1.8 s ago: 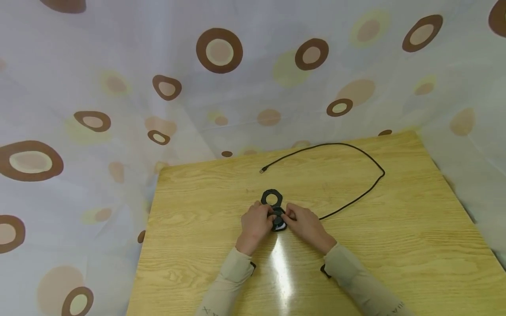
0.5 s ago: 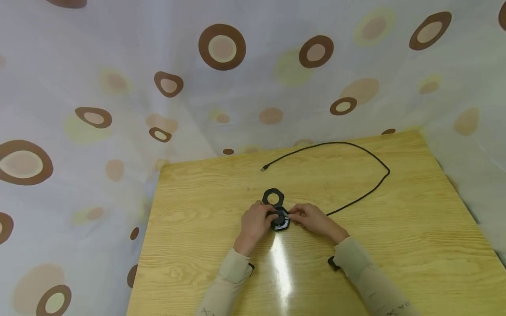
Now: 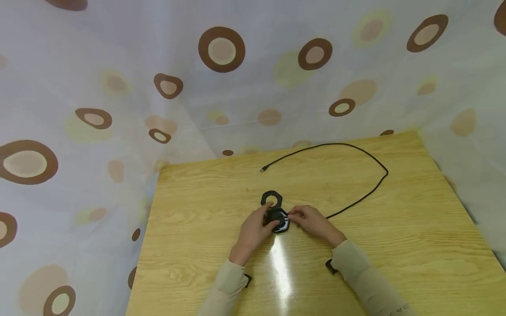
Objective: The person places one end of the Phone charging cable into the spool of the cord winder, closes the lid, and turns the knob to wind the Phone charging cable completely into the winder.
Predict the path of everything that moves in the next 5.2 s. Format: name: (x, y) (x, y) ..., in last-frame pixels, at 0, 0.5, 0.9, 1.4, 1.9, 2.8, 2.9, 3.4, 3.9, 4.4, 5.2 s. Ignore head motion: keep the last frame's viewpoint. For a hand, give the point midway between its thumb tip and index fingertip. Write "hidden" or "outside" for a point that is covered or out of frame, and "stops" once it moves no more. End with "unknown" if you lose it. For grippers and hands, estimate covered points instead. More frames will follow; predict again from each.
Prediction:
left hand: (281, 210) (283, 212) (280, 211) (275, 216) (275, 217) (274, 218) (273, 217) (272, 218) (270, 216) (265, 199) (270, 202)
right hand: (292, 215) (293, 216) (294, 216) (293, 217) (292, 218) (293, 219) (293, 219) (293, 219) (293, 216) (297, 200) (293, 200)

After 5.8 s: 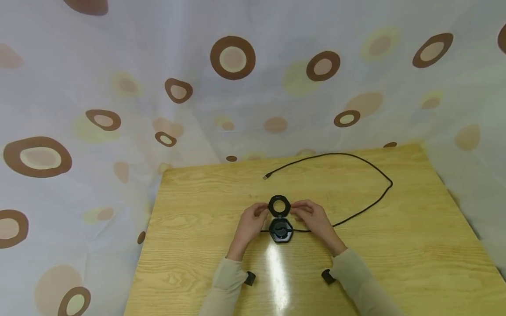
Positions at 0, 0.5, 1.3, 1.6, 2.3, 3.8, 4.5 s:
left hand: (273, 204) (273, 207) (275, 224) (274, 225) (277, 221) (282, 221) (278, 219)
right hand: (297, 205) (298, 206) (298, 217) (297, 221) (295, 222) stops

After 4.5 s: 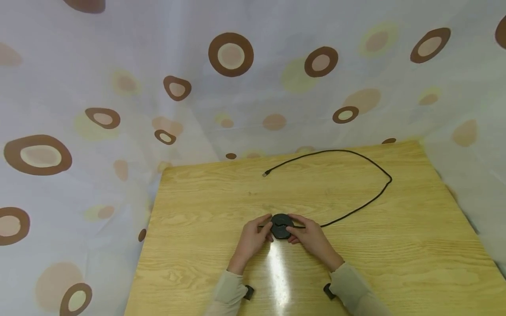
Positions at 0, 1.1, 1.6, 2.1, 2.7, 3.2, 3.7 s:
left hand: (277, 216) (275, 221) (275, 223) (275, 224) (274, 225) (274, 226) (267, 227)
right hand: (292, 218) (277, 221) (276, 222) (277, 223) (276, 225) (279, 225) (284, 226)

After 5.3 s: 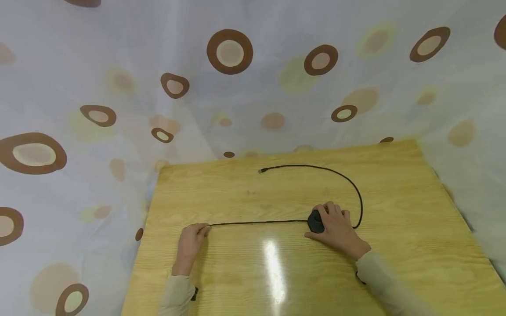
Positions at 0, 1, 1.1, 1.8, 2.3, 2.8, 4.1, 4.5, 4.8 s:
black hexagonal cord winder: (318, 221) (312, 221) (308, 222) (316, 222) (325, 223) (326, 225) (332, 223) stops
black phone charging cable: hidden (357, 217) (355, 217) (352, 217) (353, 211) (354, 211) (322, 221) stops
right hand: (310, 220) (307, 220) (304, 221) (312, 220) (320, 221) (322, 222) (326, 220) stops

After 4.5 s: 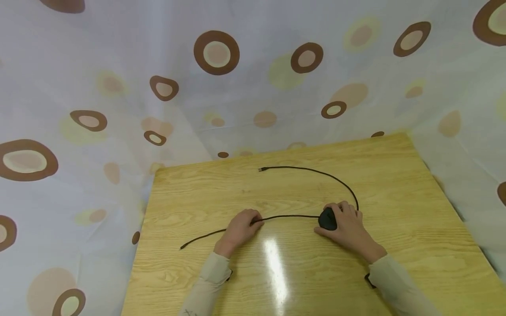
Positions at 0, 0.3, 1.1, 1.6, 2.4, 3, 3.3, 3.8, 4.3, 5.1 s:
black hexagonal cord winder: (328, 219) (328, 218) (329, 215) (329, 213) (346, 203) (370, 190) (380, 186) (383, 184) (384, 189) (384, 192)
black phone charging cable: (318, 217) (316, 215) (317, 211) (316, 208) (329, 192) (324, 191) (327, 202) (329, 217) (329, 224) (330, 224)
left hand: (268, 220) (266, 215) (265, 190) (269, 173) (268, 183) (263, 201) (259, 210) (254, 223) (254, 223) (259, 218)
right hand: (323, 216) (322, 216) (322, 210) (322, 207) (339, 196) (362, 180) (371, 176) (376, 174) (378, 178) (378, 181)

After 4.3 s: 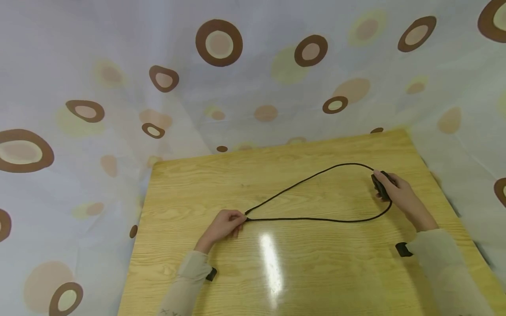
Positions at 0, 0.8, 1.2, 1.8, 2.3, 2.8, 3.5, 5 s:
black hexagonal cord winder: (383, 185) (384, 188) (381, 190) (382, 191) (386, 194) (383, 196) (371, 199) (351, 200)
black phone charging cable: (329, 219) (329, 220) (329, 219) (328, 217) (327, 213) (324, 216) (319, 222) (308, 227)
left hand: (254, 218) (258, 213) (257, 214) (255, 215) (249, 215) (247, 218) (245, 215) (283, 198)
right hand: (378, 174) (377, 177) (375, 179) (378, 180) (381, 182) (378, 185) (369, 187) (358, 188)

